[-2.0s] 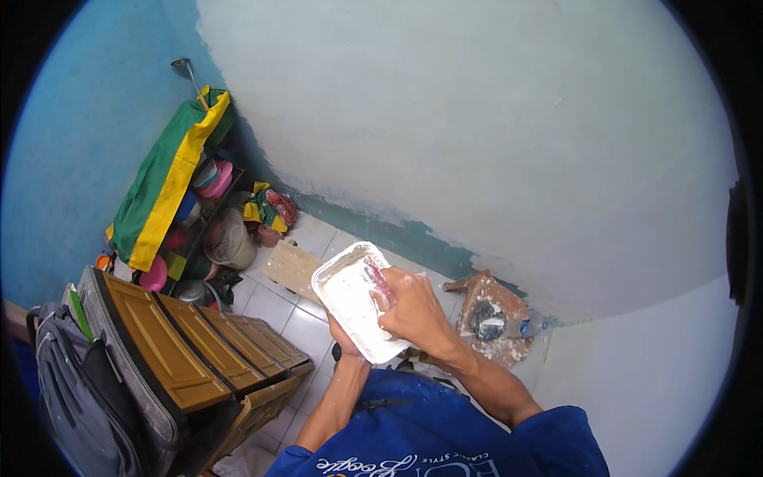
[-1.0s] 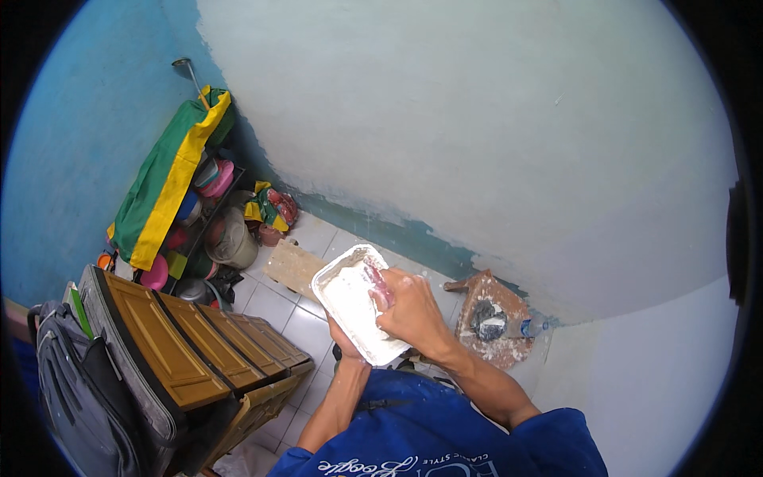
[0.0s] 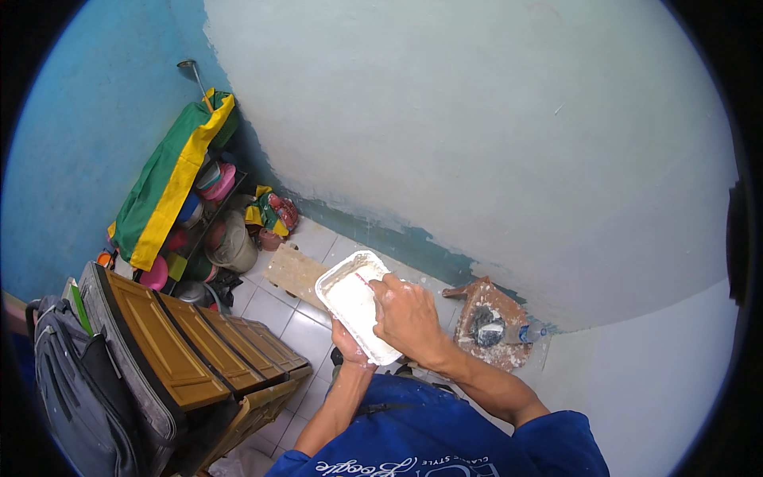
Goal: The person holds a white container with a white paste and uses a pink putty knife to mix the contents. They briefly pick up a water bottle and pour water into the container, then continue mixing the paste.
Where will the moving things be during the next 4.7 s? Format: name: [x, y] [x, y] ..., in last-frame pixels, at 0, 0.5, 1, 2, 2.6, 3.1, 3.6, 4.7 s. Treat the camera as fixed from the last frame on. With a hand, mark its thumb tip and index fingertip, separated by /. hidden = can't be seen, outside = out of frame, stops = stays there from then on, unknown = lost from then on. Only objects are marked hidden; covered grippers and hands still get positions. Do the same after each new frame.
pink putty knife: [368, 290] [369, 293] [361, 292] [390, 287] [391, 287] [397, 282] [393, 290] [379, 294]
right hand: [381, 310]/[378, 291] [378, 312]/[374, 297] [370, 302]/[369, 292] [389, 301]/[389, 290] [387, 298]/[388, 283] [400, 296]/[398, 278] [392, 300]/[393, 290] [378, 307]/[379, 296]

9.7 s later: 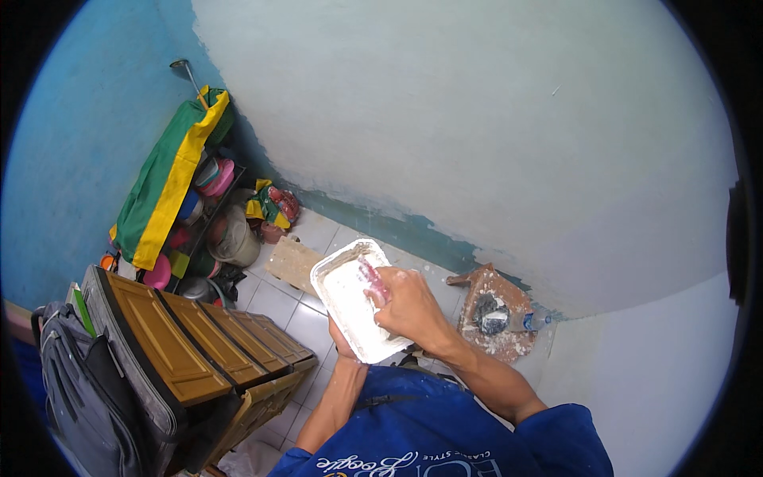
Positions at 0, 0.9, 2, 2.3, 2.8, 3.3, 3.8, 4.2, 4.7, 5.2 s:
pink putty knife: [374, 283] [373, 284] [371, 284] [369, 284] [368, 283] [366, 286] [373, 277] [360, 292] [381, 276] [368, 283]

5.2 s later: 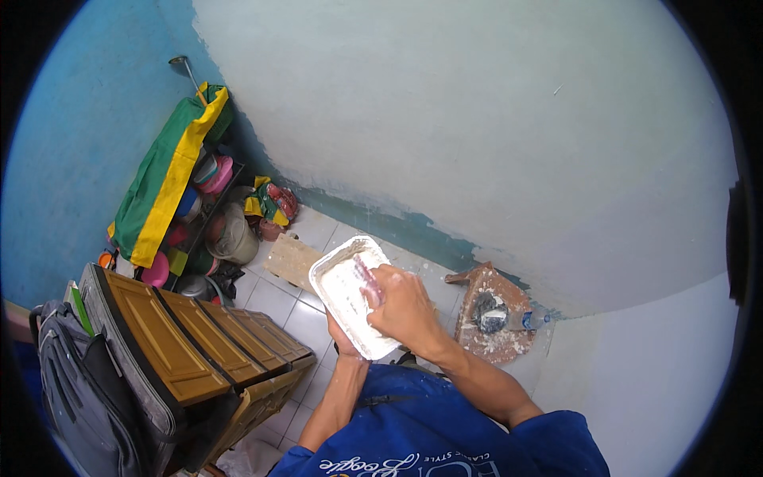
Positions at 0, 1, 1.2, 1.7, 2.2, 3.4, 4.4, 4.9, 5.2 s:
pink putty knife: [368, 281] [354, 291] [359, 282] [362, 283] [376, 282] [373, 286] [372, 289] [355, 294] [355, 291]

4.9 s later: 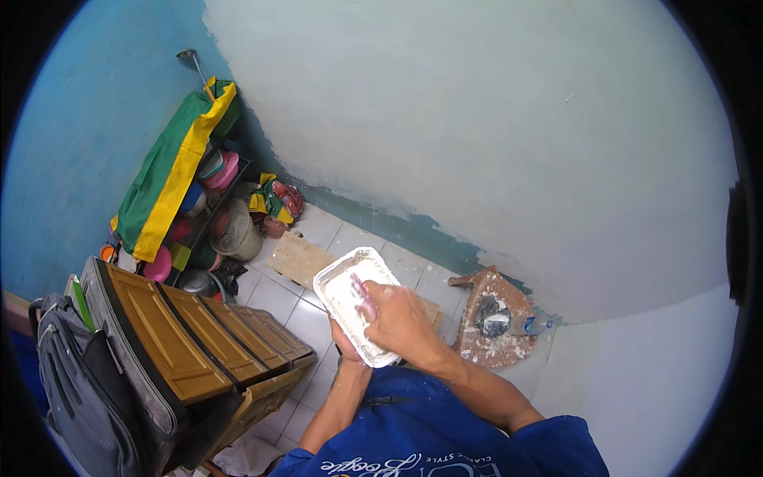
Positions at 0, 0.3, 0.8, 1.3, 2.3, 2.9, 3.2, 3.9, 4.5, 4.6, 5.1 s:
pink putty knife: [362, 297] [363, 293] [360, 297] [365, 292] [386, 279] [390, 287] [394, 289] [370, 295] [388, 293] [392, 292] [382, 304]
right hand: [367, 308]/[368, 296] [365, 303]/[365, 289] [364, 305]/[362, 293] [370, 301]/[368, 287] [390, 303]/[389, 279] [388, 300]/[390, 290] [387, 303]/[389, 295] [378, 305]/[380, 297] [384, 302]/[388, 295] [389, 299]/[393, 292] [387, 317]/[383, 301]

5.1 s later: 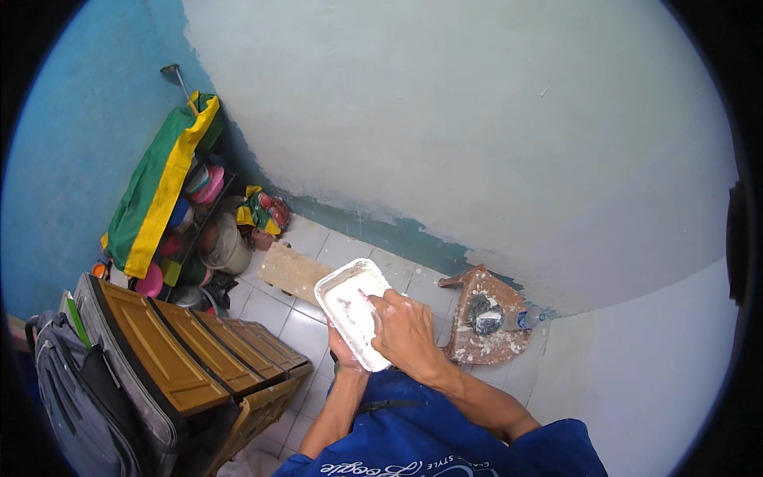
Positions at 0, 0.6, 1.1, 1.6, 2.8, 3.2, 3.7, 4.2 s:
pink putty knife: [371, 305] [373, 298] [364, 301] [362, 298] [352, 286] [344, 305] [381, 284] [377, 286]
right hand: [377, 318]/[372, 302] [376, 311]/[378, 302] [367, 315]/[370, 307] [365, 311]/[369, 303] [361, 305]/[357, 289] [357, 320]/[341, 301] [376, 299]/[381, 291] [371, 302]/[375, 294]

